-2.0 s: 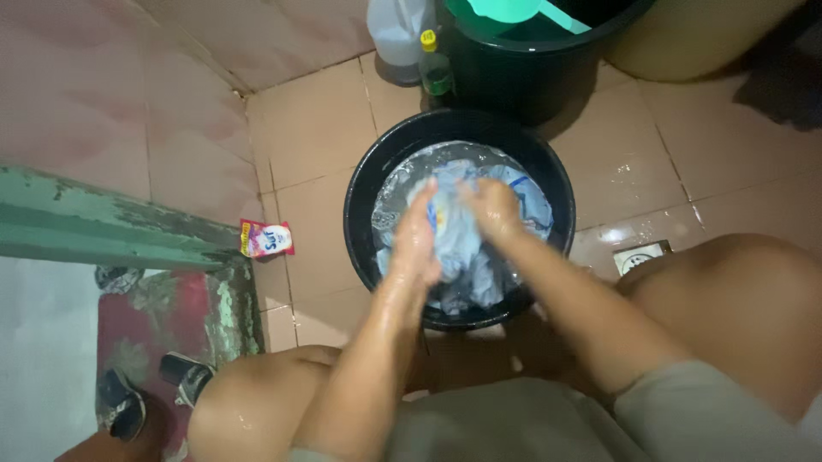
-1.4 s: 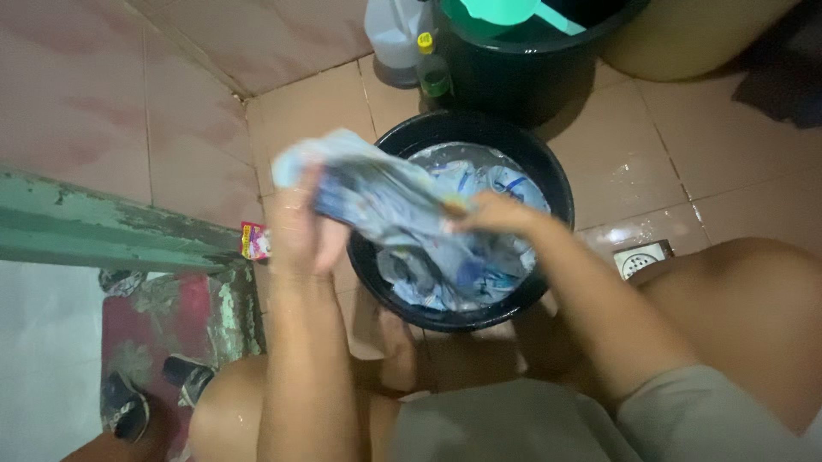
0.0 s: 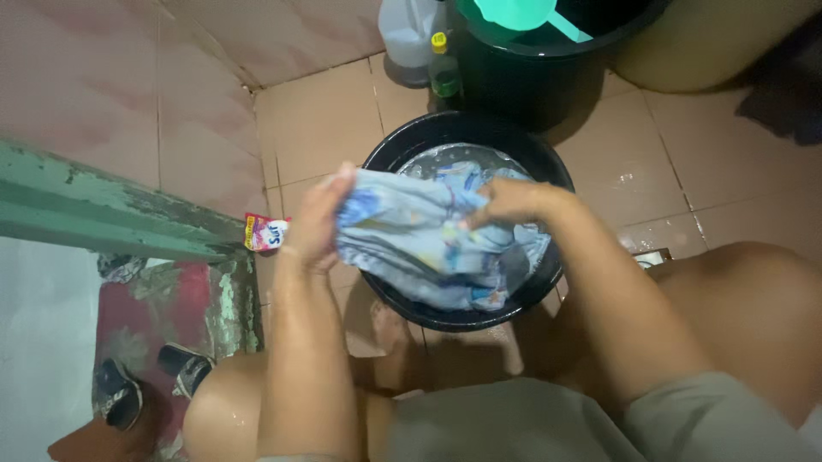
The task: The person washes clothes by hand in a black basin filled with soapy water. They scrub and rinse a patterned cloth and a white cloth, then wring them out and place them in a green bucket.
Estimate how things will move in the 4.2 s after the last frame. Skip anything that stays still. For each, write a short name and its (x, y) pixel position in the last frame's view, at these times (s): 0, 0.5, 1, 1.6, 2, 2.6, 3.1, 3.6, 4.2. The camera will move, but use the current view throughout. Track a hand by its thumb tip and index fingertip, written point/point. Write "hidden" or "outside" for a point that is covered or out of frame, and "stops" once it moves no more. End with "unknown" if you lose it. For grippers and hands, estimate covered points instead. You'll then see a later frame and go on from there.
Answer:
light blue patterned cloth: (430, 234) (443, 242) (413, 204) (470, 224) (459, 219) (471, 230) (482, 224) (428, 210) (469, 232)
left hand: (352, 172)/(374, 180) (415, 210)/(405, 181) (261, 156)/(306, 131) (421, 190)/(443, 195) (412, 162)/(431, 159) (389, 195)/(428, 196) (405, 209)/(439, 210) (350, 205)/(362, 182) (417, 221)/(435, 215)
right hand: (458, 221)/(466, 215) (402, 192)/(393, 187) (462, 198)/(453, 179) (419, 216)/(423, 190) (474, 144)/(476, 149) (420, 215)/(422, 188) (397, 216)/(406, 212) (507, 164)/(486, 181) (419, 211)/(417, 226)

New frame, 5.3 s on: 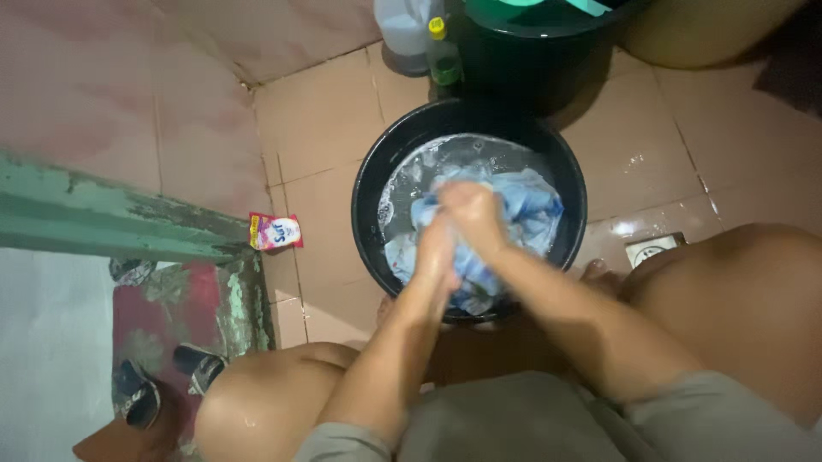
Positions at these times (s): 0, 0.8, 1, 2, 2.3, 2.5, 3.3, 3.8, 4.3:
light blue patterned cloth: (485, 228) (438, 128) (435, 129) (466, 227) (463, 226) (443, 211) (461, 211) (435, 218) (463, 213)
left hand: (440, 206)/(458, 211) (368, 77)/outside (313, 52)/(323, 19) (428, 210)/(452, 211) (422, 198)/(441, 196) (369, 185)/(396, 156) (427, 203)/(437, 202) (366, 179)/(389, 163) (426, 204)/(439, 203)
right hand: (439, 198)/(437, 202) outside outside (428, 199)/(432, 208) (439, 196)/(438, 198) (522, 172)/(529, 185) (416, 220)/(422, 228) (513, 169)/(477, 178) (424, 213)/(427, 217)

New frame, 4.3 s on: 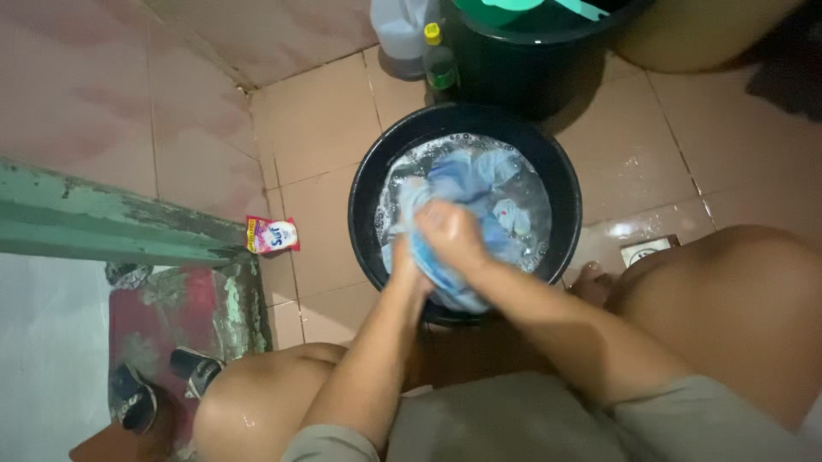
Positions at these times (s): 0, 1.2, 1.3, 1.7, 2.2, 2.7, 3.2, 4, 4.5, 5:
light blue patterned cloth: (456, 218) (411, 216) (416, 214) (420, 195) (468, 239) (465, 236) (435, 233) (463, 229) (457, 235) (447, 199)
left hand: (419, 209)/(432, 209) (321, 145)/(352, 137) (319, 120)/(342, 120) (291, 138)/(323, 121) (425, 193)/(448, 200) (422, 204)/(441, 205) (373, 171)/(384, 164) (409, 196)/(430, 193) (397, 173)/(442, 178) (321, 171)/(357, 158)
right hand: (417, 219)/(420, 223) (434, 272)/(411, 243) (444, 253)/(427, 209) (473, 151)/(453, 134) (423, 208)/(427, 192) (419, 218)/(419, 203) (436, 216)/(435, 191) (411, 206)/(405, 190) (500, 151)/(503, 167) (510, 125)/(490, 108)

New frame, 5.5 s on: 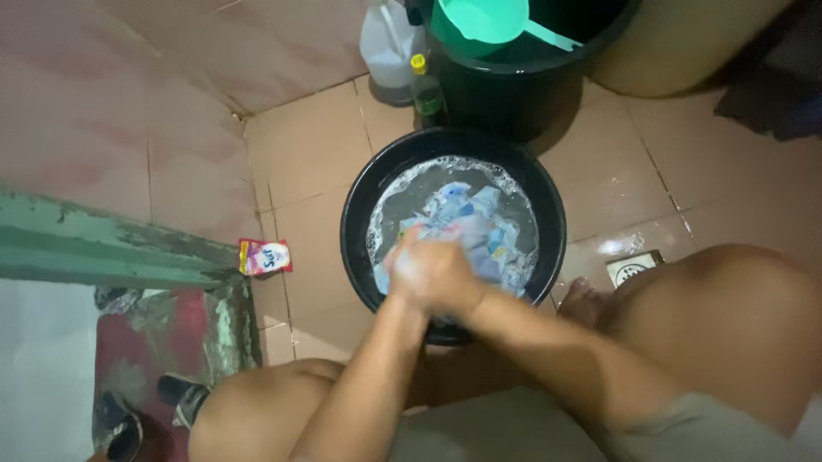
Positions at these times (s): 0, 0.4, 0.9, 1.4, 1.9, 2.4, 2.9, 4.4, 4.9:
light blue patterned cloth: (462, 241) (452, 246) (461, 240) (449, 254) (429, 243) (453, 241) (438, 244) (443, 220) (441, 248)
left hand: (413, 222)/(441, 226) (413, 213)/(415, 192) (422, 222)/(446, 222) (432, 280)/(391, 253) (358, 195)/(376, 182) (410, 218)/(429, 217) (382, 188)/(407, 186) (394, 181)/(424, 183) (393, 183)/(414, 180)
right hand: (406, 231)/(412, 233) (518, 206)/(519, 219) (408, 228)/(420, 237) (478, 242)/(485, 235) (438, 253)/(447, 198) (397, 200)/(409, 192) (429, 183)/(454, 176) (401, 187)/(413, 177) (439, 189)/(448, 175)

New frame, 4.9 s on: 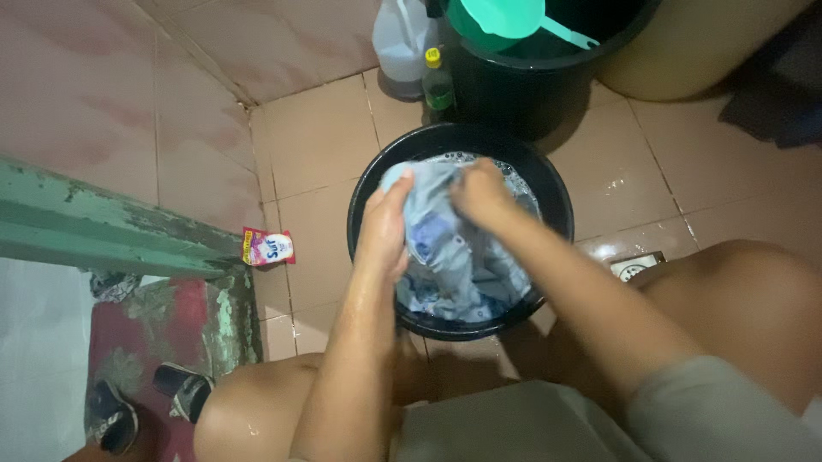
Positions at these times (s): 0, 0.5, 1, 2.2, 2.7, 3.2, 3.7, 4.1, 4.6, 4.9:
light blue patterned cloth: (450, 244) (430, 236) (460, 237) (415, 207) (448, 232) (460, 248) (472, 254) (474, 242) (471, 240) (466, 181)
left hand: (407, 175)/(428, 173) (337, 156)/(368, 166) (407, 199)/(437, 194) (297, 162)/(329, 154) (412, 175)/(429, 179) (441, 236)/(425, 225) (438, 227)/(424, 220) (427, 215)/(411, 223) (451, 199)/(463, 209) (414, 128)/(424, 126)
right hand: (449, 185)/(458, 171) (429, 216)/(435, 199) (389, 180)/(398, 177) (452, 208)/(445, 199) (443, 160)/(448, 160) (452, 233)/(453, 192) (451, 225)/(467, 193) (504, 190)/(502, 194) (489, 182)/(498, 189) (494, 119)/(501, 128)

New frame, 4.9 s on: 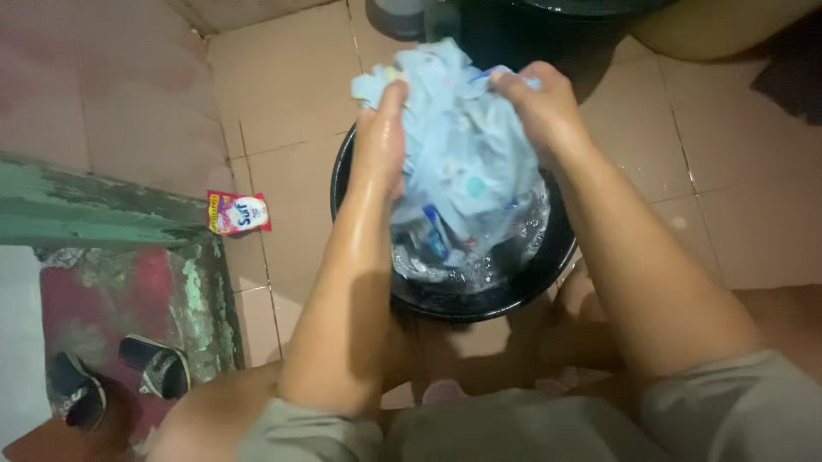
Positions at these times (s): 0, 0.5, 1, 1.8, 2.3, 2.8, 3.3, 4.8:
light blue patterned cloth: (460, 154) (439, 187) (445, 184) (443, 198) (437, 205) (441, 218) (462, 220) (454, 105)
left hand: (399, 86)/(412, 83) (405, 208)/(395, 211) (452, 214)/(464, 223) (352, 176)/(338, 174) (421, 175)/(435, 179) (414, 190)/(422, 200) (391, 183)/(360, 166) (468, 52)/outside
right hand: (498, 77)/(505, 88) (483, 197)/(497, 185) (471, 175)/(491, 190) (507, 155)/(523, 147) (416, 171)/(428, 170) (452, 209)/(463, 217) (484, 151)/(501, 136) outside

